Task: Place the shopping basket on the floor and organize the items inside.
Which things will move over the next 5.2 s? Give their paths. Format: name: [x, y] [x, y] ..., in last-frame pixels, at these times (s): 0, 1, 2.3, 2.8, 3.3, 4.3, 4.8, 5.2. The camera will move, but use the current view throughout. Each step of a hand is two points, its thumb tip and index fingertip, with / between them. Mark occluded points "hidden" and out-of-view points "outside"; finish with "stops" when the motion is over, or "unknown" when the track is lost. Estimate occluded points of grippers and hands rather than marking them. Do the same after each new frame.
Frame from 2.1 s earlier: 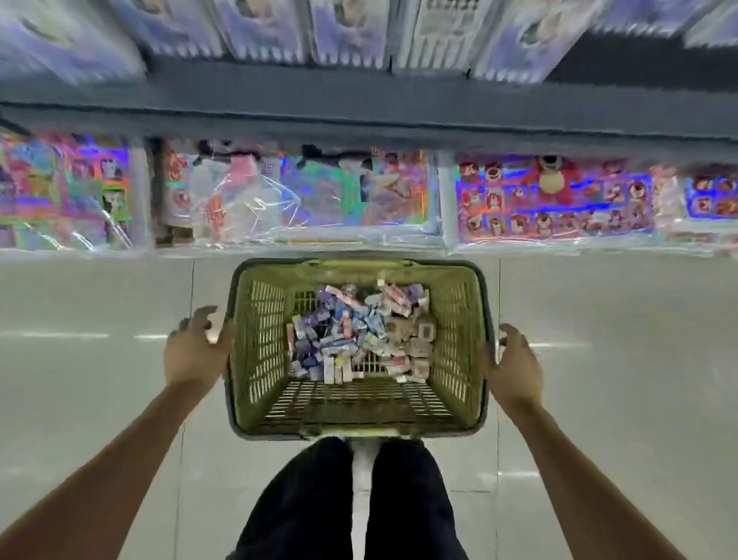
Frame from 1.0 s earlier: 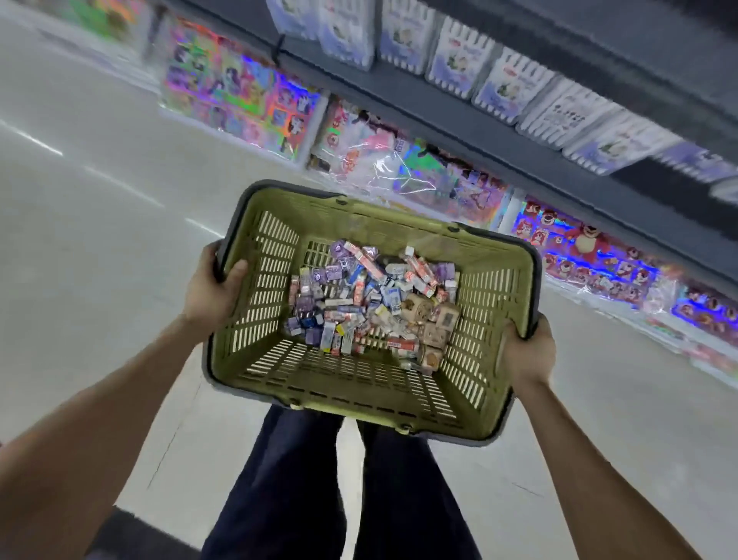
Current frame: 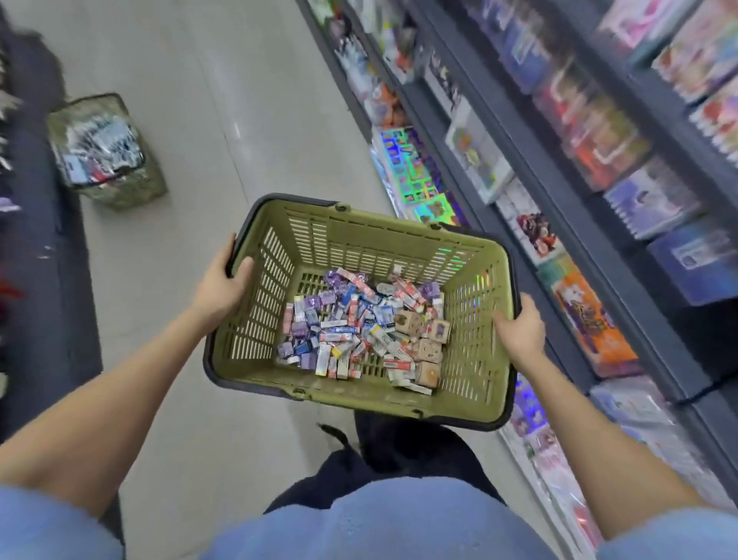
green shopping basket: [362, 314] outside outside outside outside outside outside outside
left hand: [253, 256]/[233, 235] outside outside outside outside outside outside outside
right hand: [494, 311]/[520, 294] outside outside outside outside outside outside outside

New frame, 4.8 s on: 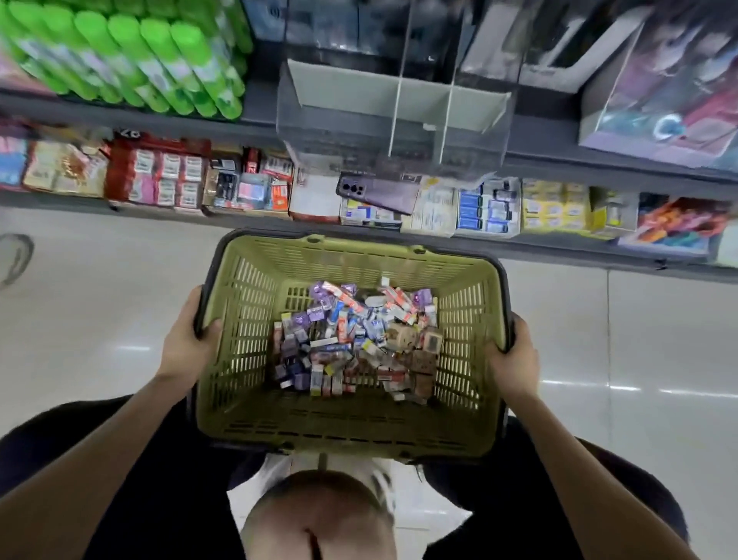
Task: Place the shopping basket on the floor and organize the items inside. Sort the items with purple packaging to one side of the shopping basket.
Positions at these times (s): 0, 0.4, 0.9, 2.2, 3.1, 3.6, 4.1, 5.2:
green shopping basket: [352, 346] [346, 339] [348, 333] stops
purple cube eraser: hidden hidden [317, 286] [317, 286] [317, 286] [310, 297] [292, 282] [292, 282]
left hand: [217, 324]/[216, 290] [235, 316]/[229, 289] [236, 303]/[215, 270] [235, 297]/[224, 265] [240, 300]/[227, 268] [251, 286]/[231, 248] [250, 285]/[231, 247] [257, 289]/[258, 270]
right hand: [487, 338]/[500, 314] [463, 329]/[475, 307] [447, 315]/[478, 297] [292, 347]/[294, 341] [307, 332]/[306, 311] [306, 296]/[313, 286] [303, 303]/[307, 283] [332, 310]/[334, 295]

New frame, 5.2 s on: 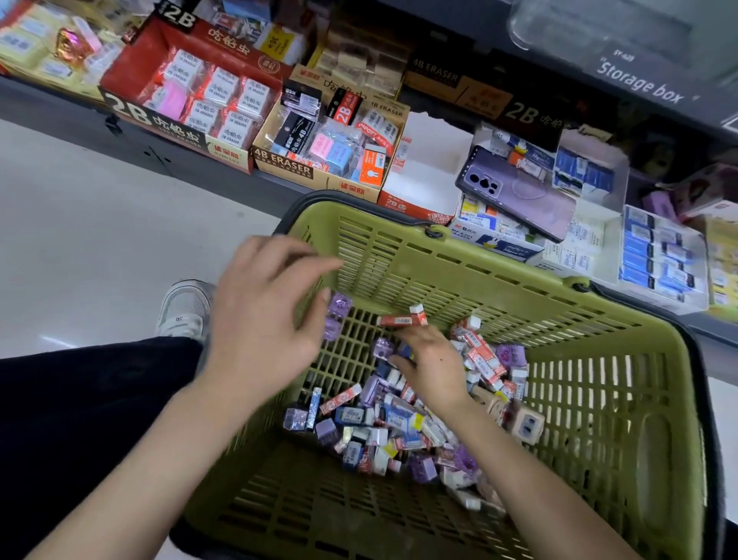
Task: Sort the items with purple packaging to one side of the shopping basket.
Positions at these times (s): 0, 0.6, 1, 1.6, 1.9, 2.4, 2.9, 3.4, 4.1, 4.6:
purple cube eraser: [383, 348] [373, 339] [366, 333] [366, 326] [359, 334] [302, 275] [295, 270] [334, 310] [351, 331] [347, 341]
purple cube eraser: hidden [416, 327] [416, 327] [416, 327] [413, 326] [398, 329] [357, 309] stops
left hand: [325, 288]/[334, 254] [359, 333]/[368, 319] [369, 335]/[365, 320] [383, 338]/[372, 306] [377, 346]/[367, 305] [324, 292]/[308, 246] [320, 290]/[306, 246] [349, 334]/[341, 278] [284, 281]/[286, 238] [268, 297]/[271, 253]
right hand: [391, 361]/[397, 339] [447, 376]/[446, 360] [423, 343]/[431, 324] [459, 376]/[464, 369] [405, 338]/[424, 339] [391, 342]/[410, 331] [340, 312]/[367, 300] [341, 305]/[336, 289] [366, 332]/[373, 320] [325, 442]/[319, 408]

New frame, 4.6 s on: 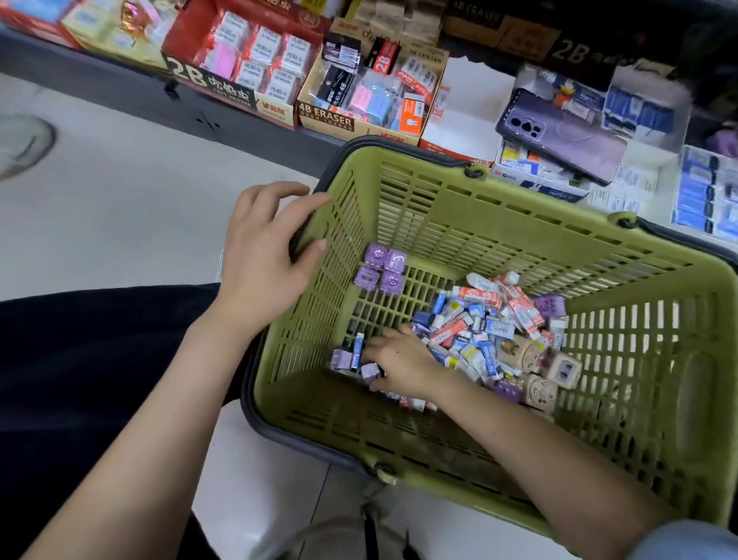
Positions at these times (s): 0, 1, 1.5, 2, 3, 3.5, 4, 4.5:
purple cube eraser: [370, 371] [352, 347] [428, 284] [426, 274] [419, 287] stops
purple cube eraser: [341, 360] [333, 365] [393, 281] [390, 263] [416, 264] stops
purple rectangular pack: hidden hidden hidden hidden [410, 335] [410, 335] [415, 341] [458, 340]
left hand: [319, 234]/[321, 195] [315, 232]/[319, 194] [410, 288]/[405, 276] [392, 280]/[387, 253] [388, 288]/[391, 255] [372, 293]/[386, 275] [389, 350]/[384, 328] [389, 355]/[387, 333]
right hand: [367, 379]/[361, 351] [331, 371]/[330, 344] [400, 300]/[407, 275] [424, 283]/[431, 258] [416, 292]/[423, 279] [426, 296]/[426, 276] [418, 340]/[408, 324] [457, 348]/[457, 320]

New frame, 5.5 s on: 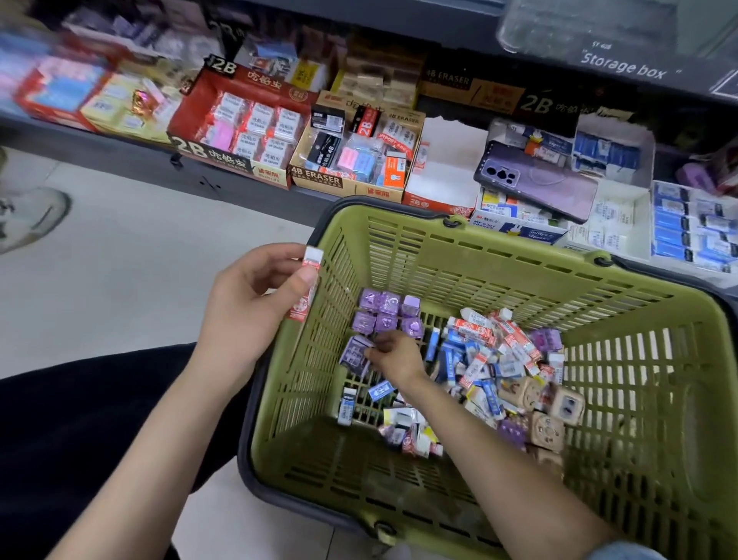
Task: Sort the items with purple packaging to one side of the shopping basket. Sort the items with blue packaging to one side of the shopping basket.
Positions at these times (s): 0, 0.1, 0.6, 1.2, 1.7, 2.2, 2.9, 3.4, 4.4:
purple rectangular pack: [356, 352] [356, 351] [357, 351] [357, 351] [357, 350] [357, 349] [370, 304] stops
red and white eraser: [306, 284] [307, 283] [349, 307] [415, 368] hidden hidden hidden hidden hidden
left hand: [317, 270]/[320, 251] [323, 270]/[319, 249] [361, 294]/[358, 259] [423, 356]/[423, 340] [433, 339]/[442, 319] [320, 309]/[324, 270] [326, 296]/[332, 251] [327, 297]/[332, 250] [311, 286]/[305, 244]
right hand: [362, 352]/[373, 344] [364, 350]/[373, 344] [390, 391]/[383, 372] [552, 395]/[541, 379] [500, 369]/[499, 350] [355, 361]/[368, 355] [374, 302]/[386, 299] [345, 403]/[345, 371] [370, 365]/[377, 351]

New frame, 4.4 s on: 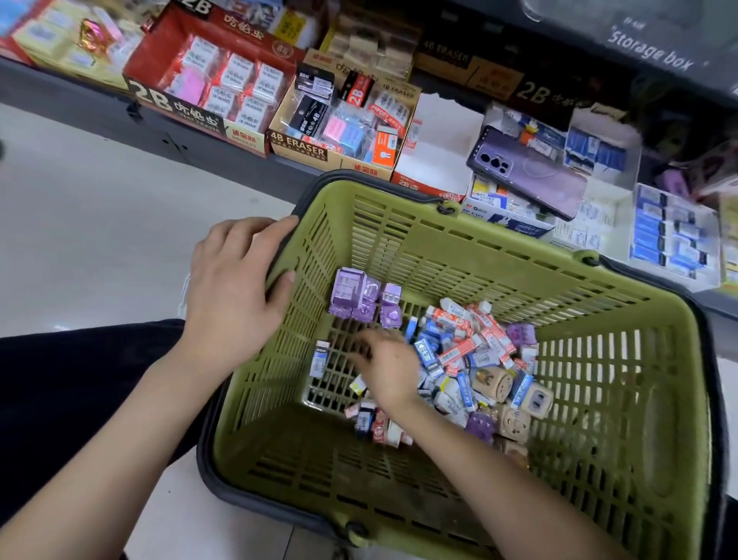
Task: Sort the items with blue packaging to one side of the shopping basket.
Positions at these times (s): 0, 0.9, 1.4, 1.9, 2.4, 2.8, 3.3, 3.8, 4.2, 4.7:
blue and white eraser: [411, 329] [411, 329] [411, 329] [410, 334] [416, 335] [420, 334] [425, 330] [412, 322] [398, 315] [308, 269]
blue sleeved eraser: hidden hidden hidden hidden hidden hidden [482, 365] [474, 367] [416, 335] [333, 288]
blue and white eraser: hidden hidden hidden hidden hidden hidden hidden hidden [464, 352] [377, 343]
left hand: [289, 267]/[284, 219] [382, 323]/[393, 304] [418, 375]/[406, 352] [411, 354]/[399, 335] [422, 342]/[412, 336] [431, 344]/[425, 339] [428, 328]/[432, 348] [487, 347]/[478, 345] [420, 337]/[418, 319] [344, 304]/[334, 266]
right hand: [346, 353]/[353, 338] [408, 376]/[411, 361] [490, 370]/[484, 351] [433, 344]/[429, 317] [438, 345]/[436, 321] [435, 381]/[428, 345] [477, 363]/[461, 354] [487, 367]/[504, 338] [449, 352]/[461, 324] [363, 354]/[375, 340]

